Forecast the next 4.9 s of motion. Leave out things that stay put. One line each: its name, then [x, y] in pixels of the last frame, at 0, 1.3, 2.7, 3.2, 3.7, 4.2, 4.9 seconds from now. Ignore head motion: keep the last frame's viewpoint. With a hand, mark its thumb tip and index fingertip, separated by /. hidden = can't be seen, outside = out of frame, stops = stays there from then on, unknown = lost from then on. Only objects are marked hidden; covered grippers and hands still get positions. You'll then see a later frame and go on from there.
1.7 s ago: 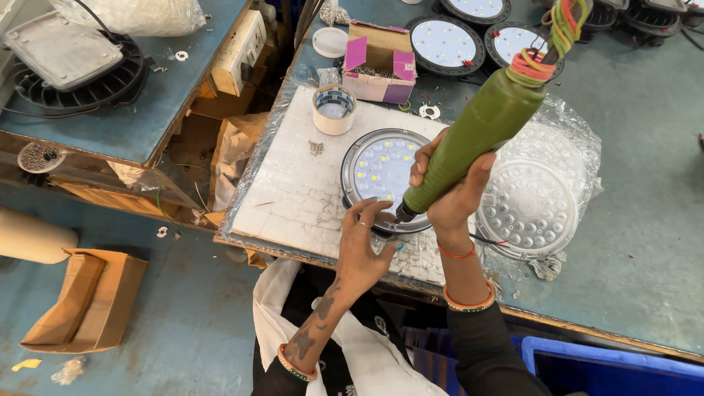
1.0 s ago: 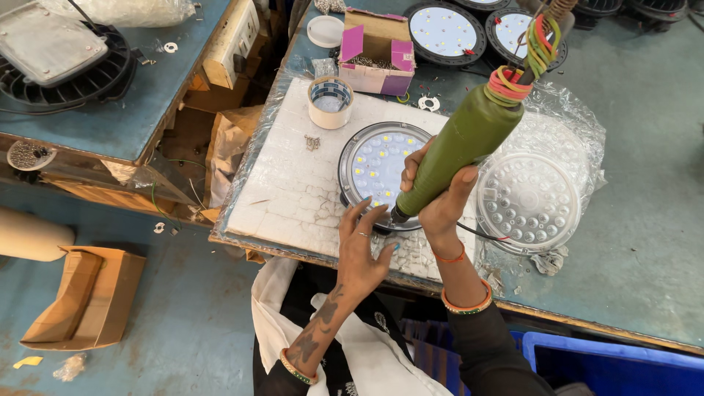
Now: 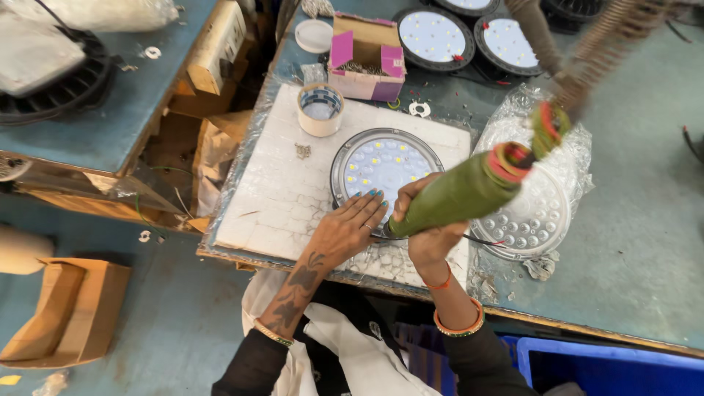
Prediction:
green electric screwdriver: [460, 192] [461, 174] [470, 181] [467, 173] [467, 173] [468, 165] [465, 174]
left hand: [368, 230]/[384, 203] [379, 235]/[387, 203] stops
right hand: [465, 218]/[418, 192] [464, 203]/[424, 170] [473, 219]/[431, 175] [471, 209]/[429, 171] [473, 205]/[429, 170] [473, 200]/[432, 165] [475, 206]/[431, 168]

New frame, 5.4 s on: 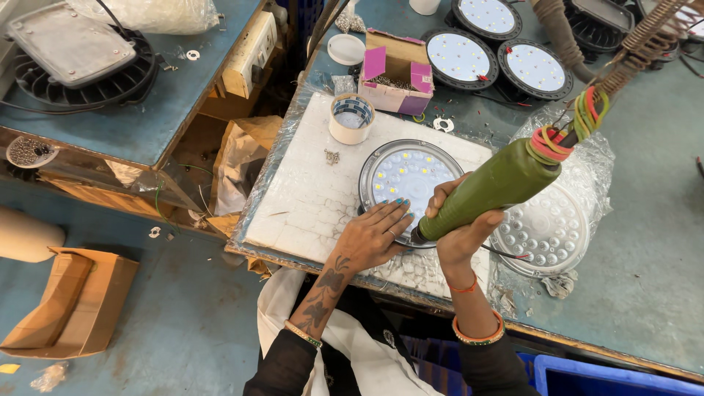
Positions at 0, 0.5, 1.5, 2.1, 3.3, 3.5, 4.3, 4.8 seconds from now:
green electric screwdriver: [489, 189] [491, 187] [468, 206] [658, 173] outside stops
round LED lamp with clear lens cover: [412, 190] [412, 190] [413, 193] [418, 201] [417, 200] [410, 194] [385, 220] [372, 224]
left hand: [402, 247]/[409, 216] [401, 246]/[408, 215] [406, 245]/[412, 215] [384, 216]/[377, 191] [360, 197]/[357, 179] [363, 202]/[357, 174] [345, 193]/[335, 172] [333, 193]/[335, 179]
right hand: [503, 220]/[457, 185] [501, 218]/[456, 183] [500, 191]/[460, 177] [600, 153]/[544, 133] [466, 169]/[478, 160] [462, 169]/[448, 170] [456, 225]/[447, 209] [465, 221]/[410, 209]

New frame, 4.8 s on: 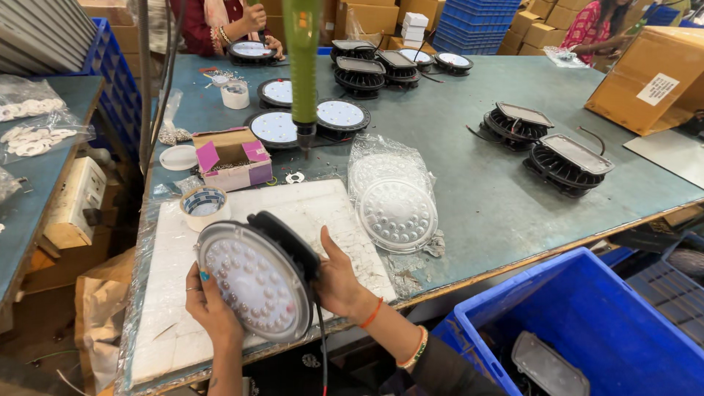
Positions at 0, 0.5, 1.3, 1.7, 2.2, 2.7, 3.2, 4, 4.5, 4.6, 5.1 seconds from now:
green electric screwdriver: [303, 49] [303, 49] [303, 49] [303, 49] [303, 49] [273, 17] [334, 104] [323, 191] [326, 199] [328, 198] [322, 210]
round LED lamp with clear lens cover: [256, 279] [267, 296] [273, 255] [283, 275] [272, 277] [280, 277] [282, 273] [279, 262] stops
left hand: [207, 273]/[207, 261] [218, 275]/[217, 264] [224, 264]/[202, 251] [231, 287]/[217, 270] [222, 283]/[212, 276] [225, 280]/[218, 272] [224, 280]/[217, 267] [224, 271]/[217, 259] [225, 269]/[220, 258] stops
right hand: [324, 234]/[282, 249] [314, 256]/[287, 260] [327, 237]/[320, 225] [330, 263]/[329, 247] [269, 60]/[265, 28] [200, 56]/[193, 46] [345, 99]/[302, 125] [358, 190]/[319, 207] [363, 206]/[322, 215] [366, 207]/[324, 216] [353, 222]/[321, 221]

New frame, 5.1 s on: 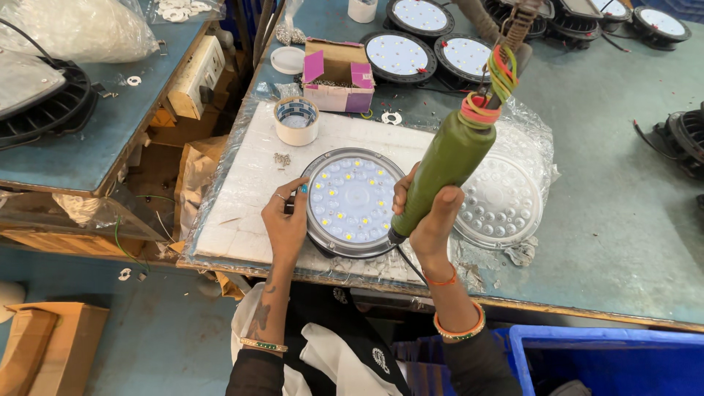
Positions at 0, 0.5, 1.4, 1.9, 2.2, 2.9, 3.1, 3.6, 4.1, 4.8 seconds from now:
green electric screwdriver: [443, 171] [450, 105] outside stops
round LED lamp with clear lens cover: [354, 201] [352, 204] [347, 205] [343, 206] [342, 210] [359, 239] [411, 240] outside hidden hidden
left hand: [303, 191]/[305, 178] [301, 199]/[302, 183] [304, 194]/[303, 184] [300, 196]/[301, 184] [294, 197]/[290, 181] [292, 195]/[293, 184] [291, 195]/[295, 188] [291, 195]/[299, 192] [301, 203]/[305, 199] [297, 204]/[300, 203]
right hand: [454, 194]/[414, 179] [438, 135]/[416, 128] [394, 184]/[399, 204] [393, 183]/[398, 191] [393, 190]/[391, 188] [409, 228]/[403, 224] [472, 239]/[465, 228] outside outside outside

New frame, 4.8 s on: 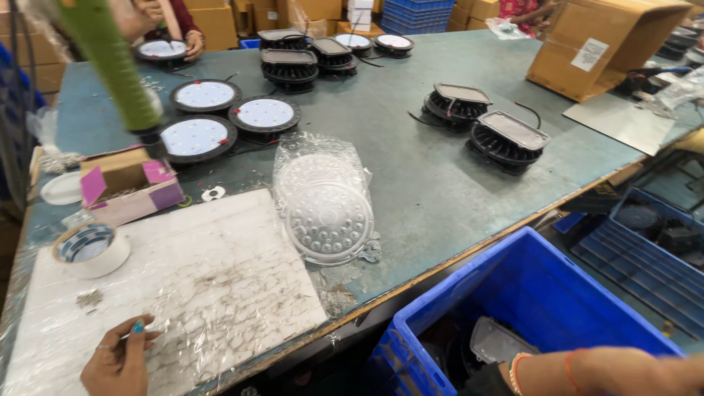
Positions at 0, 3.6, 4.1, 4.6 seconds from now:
black finned lamp with grey back plate: [500, 342] [515, 357] [516, 346] [494, 353]
right hand: [622, 274]/[661, 258] [528, 357]/[516, 382] [517, 354]/[527, 352] [502, 390]/[514, 394]

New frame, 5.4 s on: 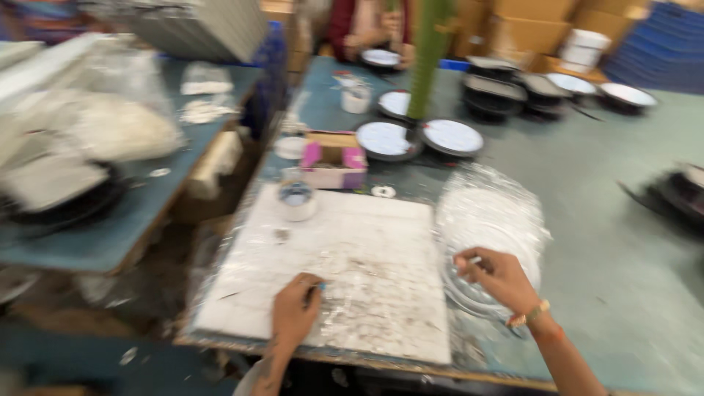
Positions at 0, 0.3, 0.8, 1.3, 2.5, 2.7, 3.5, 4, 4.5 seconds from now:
round LED lamp with black rim: [386, 140] [386, 140] [386, 140] [404, 141] [356, 280] stops
small crumpled grey rag: [530, 319] [530, 319] [530, 319] [530, 319] [530, 319] [534, 322] [339, 255] [354, 246] [381, 307]
left hand: [318, 289]/[320, 282] [310, 284]/[311, 280] [317, 282]/[316, 277] [317, 277]/[317, 276] [314, 271]/[307, 250] [318, 268]/[310, 246] [316, 270]/[314, 247] [314, 270]/[315, 248] [310, 271]/[312, 249]
right hand: [465, 263]/[461, 260] [406, 161]/[399, 168] unknown

